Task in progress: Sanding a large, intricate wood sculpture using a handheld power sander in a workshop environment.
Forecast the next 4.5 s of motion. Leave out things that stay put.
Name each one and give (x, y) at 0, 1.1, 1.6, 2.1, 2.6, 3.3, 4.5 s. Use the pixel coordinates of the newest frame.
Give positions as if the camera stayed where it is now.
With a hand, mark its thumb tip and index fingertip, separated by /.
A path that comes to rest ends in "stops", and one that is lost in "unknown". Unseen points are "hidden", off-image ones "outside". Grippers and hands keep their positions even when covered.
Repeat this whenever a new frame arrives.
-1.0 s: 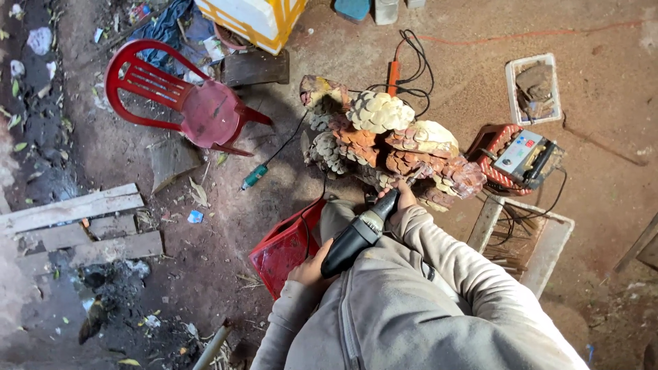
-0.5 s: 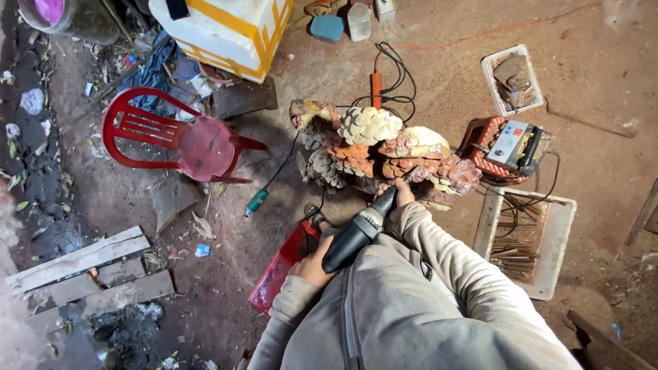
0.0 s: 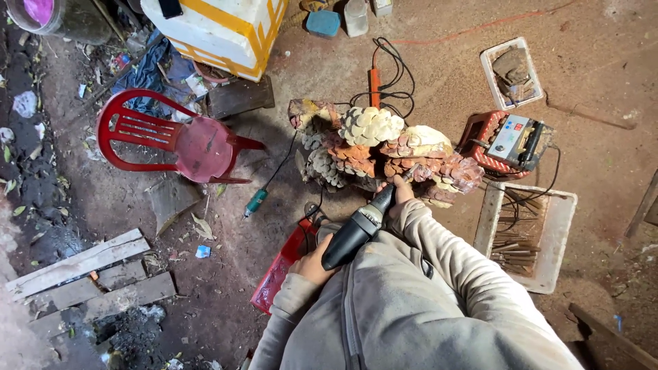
black handheld power sander: (358, 228) (331, 224) (335, 236) (347, 241) (345, 240) (340, 238) (318, 221)
left hand: (342, 266)/(332, 231) (310, 260)/(304, 224) (321, 277)/(314, 247) (339, 281)/(325, 251) (337, 282)/(323, 252) (328, 279)/(318, 248) (293, 255)/(292, 219)
right hand: (383, 178)/(386, 181) (362, 177)/(365, 182) (360, 187)/(358, 191) (365, 190)/(366, 191) (362, 190)/(363, 192) (361, 189)/(362, 190) (351, 179)/(352, 182)

